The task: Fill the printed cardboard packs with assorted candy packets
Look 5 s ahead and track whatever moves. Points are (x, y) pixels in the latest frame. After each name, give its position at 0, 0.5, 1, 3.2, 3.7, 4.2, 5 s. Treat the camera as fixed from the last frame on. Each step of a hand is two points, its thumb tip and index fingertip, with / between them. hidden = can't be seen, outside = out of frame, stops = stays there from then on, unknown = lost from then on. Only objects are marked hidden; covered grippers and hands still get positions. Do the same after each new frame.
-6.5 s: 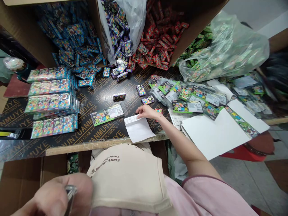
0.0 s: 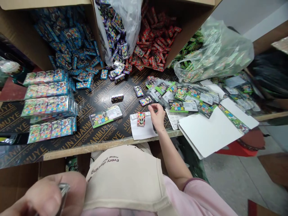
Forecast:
smartphone: hidden hidden (72, 114) hidden (15, 94) stops
right hand: (150, 106)/(151, 107) (146, 103)/(147, 108) (145, 105)/(137, 103) (148, 102)/(146, 99) (149, 110)/(149, 111) (152, 110)/(153, 111) (138, 105)/(139, 98)

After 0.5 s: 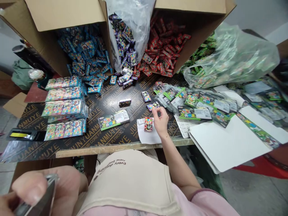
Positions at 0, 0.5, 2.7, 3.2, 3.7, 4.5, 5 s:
smartphone: hidden (84, 116) hidden (39, 97) stops
green printed candy pack sleeve: (113, 120) (113, 120) (113, 120) (113, 120) (113, 120) (115, 123) (128, 128)
right hand: (154, 109)/(155, 114) (152, 111)/(145, 108) (156, 108)/(154, 104) (157, 116)/(156, 117) (160, 116)/(161, 117) (145, 111)/(146, 104) (133, 105)/(129, 105)

